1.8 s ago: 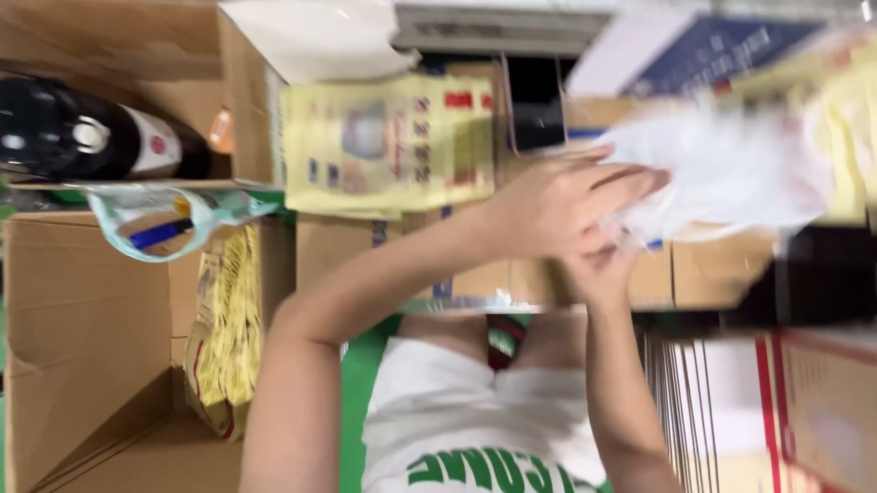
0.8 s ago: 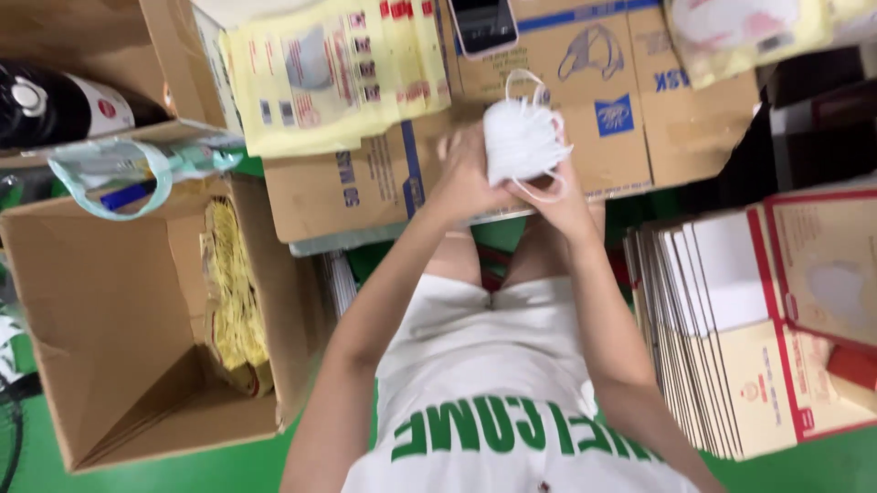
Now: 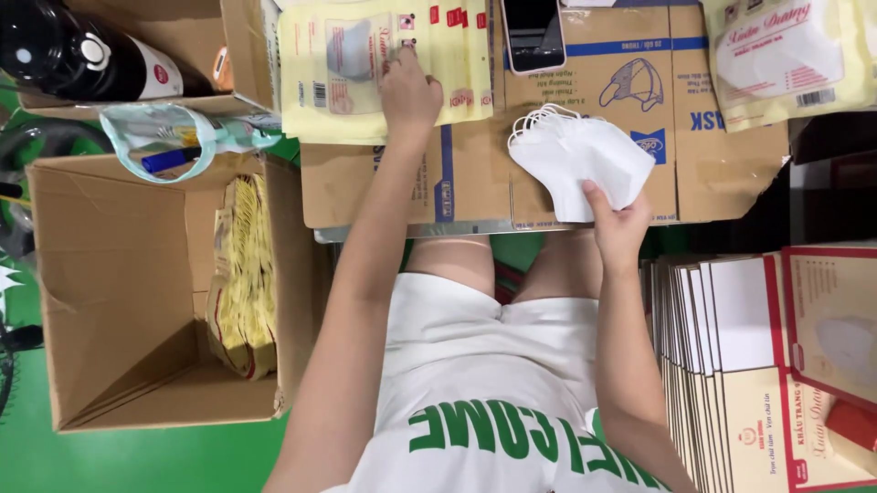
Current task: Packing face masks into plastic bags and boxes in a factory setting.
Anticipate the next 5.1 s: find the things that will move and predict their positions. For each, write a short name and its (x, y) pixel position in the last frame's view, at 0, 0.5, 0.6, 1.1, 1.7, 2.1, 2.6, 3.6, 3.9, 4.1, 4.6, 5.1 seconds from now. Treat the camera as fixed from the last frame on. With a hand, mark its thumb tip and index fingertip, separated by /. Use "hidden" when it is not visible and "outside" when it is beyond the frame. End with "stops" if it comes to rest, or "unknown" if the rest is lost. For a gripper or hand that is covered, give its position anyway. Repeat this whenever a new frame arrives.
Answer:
stack of white face masks: (582, 162) (588, 152) (568, 149) (560, 169) (610, 186) hidden hidden hidden hidden hidden hidden hidden
yellow plastic mask bag: (354, 68) (362, 53) (465, 60) (535, 88) (532, 184) (523, 201) (542, 187) (748, 33) (746, 10) stops
left hand: (429, 75)/(409, 53) (411, 71)/(411, 70) (479, 111)/(477, 106) (514, 134)/(516, 120) (558, 200)/(552, 175) (557, 188)/(539, 176) (544, 162)/(542, 151) (540, 195)/(532, 150) (529, 182)/(529, 154) (532, 182)/(532, 152) (527, 188)/(528, 161) (536, 171)/(534, 143)
right hand: (586, 182)/(601, 166) (592, 172)/(603, 158) (580, 165)/(594, 149) (584, 177)/(600, 154) (591, 204)/(625, 150) (566, 228)/(560, 204) (582, 196)/(588, 184) (777, 58)/(789, 24) (579, 129)/(585, 103) (565, 142)/(566, 134) (542, 153)/(544, 148) (551, 133)/(553, 130)

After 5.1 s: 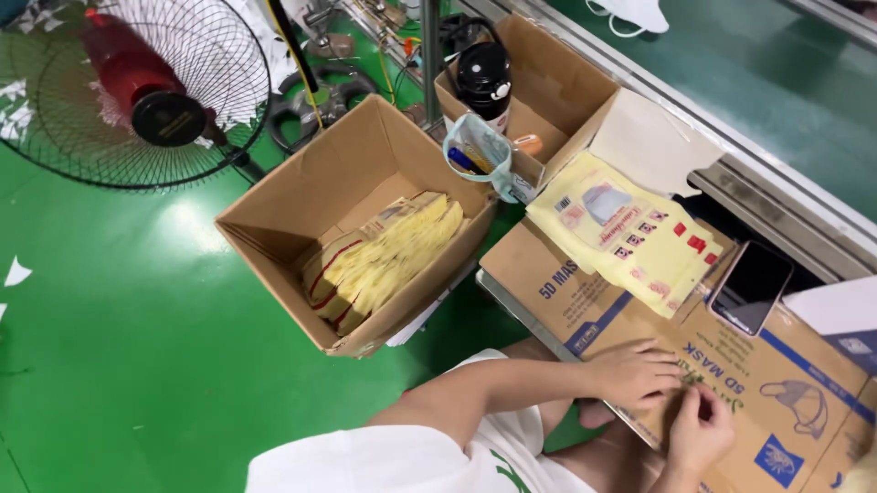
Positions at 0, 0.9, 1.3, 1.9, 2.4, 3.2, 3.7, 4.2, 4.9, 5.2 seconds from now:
left hand: (659, 399)/(676, 380) (666, 408)/(684, 388) (667, 412)/(685, 393) (658, 409)/(676, 391) (660, 407)/(677, 391) (659, 412)/(677, 396) (732, 172)/(733, 124) (779, 150)/(771, 144) (812, 164)/(806, 162) (820, 141)/(806, 141)
right hand: (693, 387)/(695, 387) (698, 398)/(702, 396) (700, 400)/(702, 401) (692, 398)/(694, 398) (696, 397)/(699, 394) (692, 405)/(697, 403) (690, 403)/(693, 401) (696, 403)/(699, 402) outside outside

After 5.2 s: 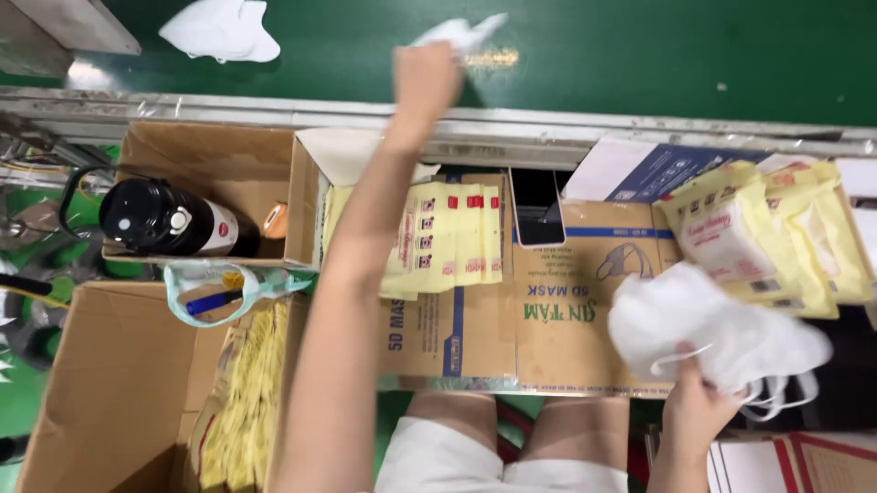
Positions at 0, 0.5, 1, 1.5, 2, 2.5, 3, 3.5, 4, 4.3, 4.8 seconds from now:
stack of white face masks: (715, 333) (600, 331) (576, 328) (551, 314) (568, 330) (596, 322) (614, 361) (606, 383) hidden hidden hidden
yellow plastic mask bag: (397, 236) (397, 236) (397, 236) (397, 236) (388, 237) (450, 243) (566, 311) (531, 368) (534, 376) (544, 355) (541, 371)
left hand: (456, 58)/(448, 63) (565, 332)/(554, 253) (560, 356)/(554, 285) (532, 331)/(531, 319) (437, 241)/(431, 235) (474, 270)/(467, 270) (572, 373)/(568, 366) (574, 383)/(561, 355) (567, 361)/(543, 355) (541, 323)/(537, 326) (558, 360)/(556, 350)
right hand: (683, 346)/(715, 333) (612, 354)/(633, 320) (555, 355)/(623, 309) (565, 340)/(572, 320) (582, 351)/(593, 335) (603, 348)/(617, 325) (605, 353)/(638, 348) (574, 404)/(606, 340) (570, 398)/(566, 380) (594, 390)/(595, 361) (572, 385)/(573, 384)

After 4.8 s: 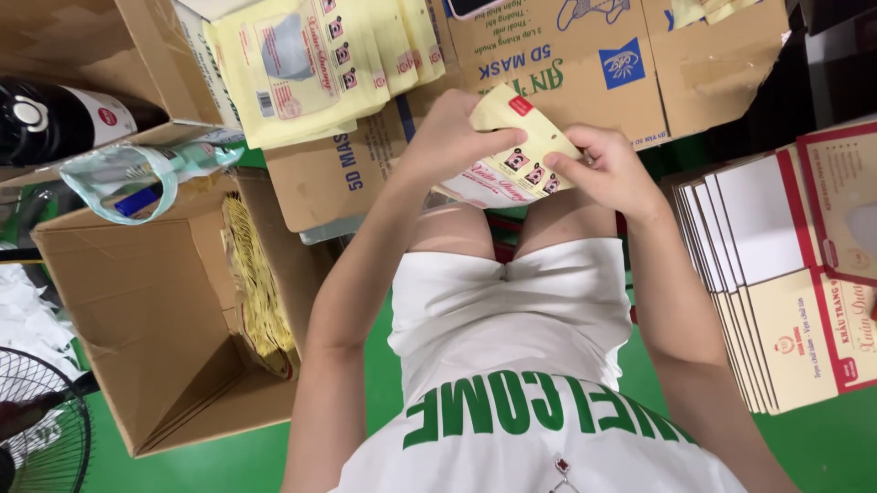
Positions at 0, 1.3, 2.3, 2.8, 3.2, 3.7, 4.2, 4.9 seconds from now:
yellow plastic mask bag: (504, 153) outside hidden hidden hidden hidden hidden hidden
stack of white face masks: hidden hidden (525, 87) (541, 78) (558, 74) (552, 88) (572, 107) (559, 158)
yellow plastic mask bag: (288, 67) (288, 67) (288, 67) (286, 68) (271, 64) (447, 60) (488, 49) (472, 170)
left hand: (520, 133)/(517, 124) outside (512, 131)/(490, 62) (356, 55)/(342, 41) (339, 41)/(330, 40) (484, 114)/(481, 98) (508, 124)/(509, 110) (520, 174)/(500, 148)
right hand: (550, 160)/(552, 159) (532, 111)/(525, 92) (517, 147)/(564, 68) (550, 100)/(562, 77) (577, 89)/(581, 66) (562, 112)/(581, 75) (568, 110)/(608, 68) (548, 189)/(555, 115)

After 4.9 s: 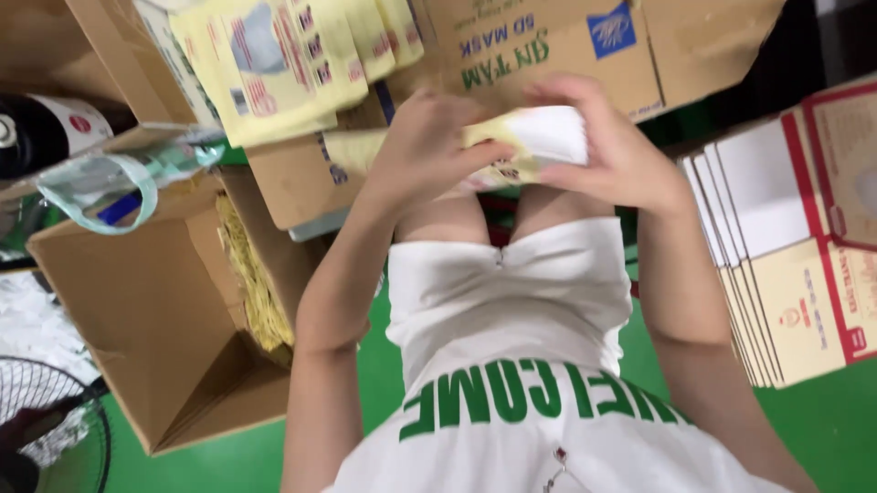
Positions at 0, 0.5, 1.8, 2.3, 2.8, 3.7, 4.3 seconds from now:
yellow plastic mask bag: (459, 153) (481, 140) hidden hidden hidden hidden hidden
bunch of filled yellow mask bags: hidden hidden outside outside (538, 12) outside outside
left hand: (510, 155)/(489, 129) (464, 99)/(467, 94) outside outside (514, 66)/(513, 33) (688, 62)/(707, 18) (821, 116)/(851, 73)
right hand: (541, 168)/(544, 91) (557, 147)/(549, 113) outside outside outside outside outside

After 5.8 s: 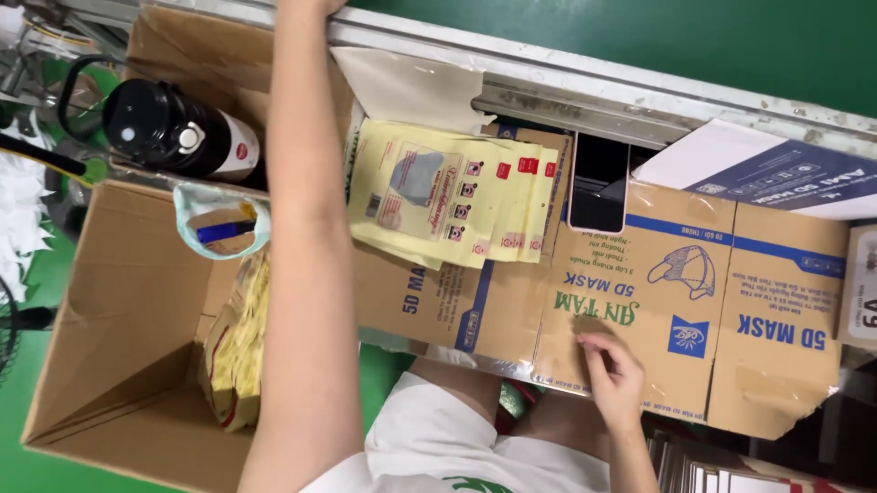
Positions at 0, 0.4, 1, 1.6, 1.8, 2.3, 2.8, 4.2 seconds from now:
stack of white face masks: hidden (604, 70) (788, 342) (771, 314) (633, 308) (615, 310) (610, 276) (666, 340)
yellow plastic mask bag: (418, 189) (418, 189) (418, 189) (418, 189) (418, 189) (418, 189) (418, 189) (639, 281)
right hand: (590, 345)/(586, 336) (599, 334)/(601, 321) (731, 349)/(781, 338) (679, 319)/(724, 298) (635, 345)/(691, 297) (593, 337)/(681, 290) (635, 320)/(638, 294) (664, 344)/(688, 327)

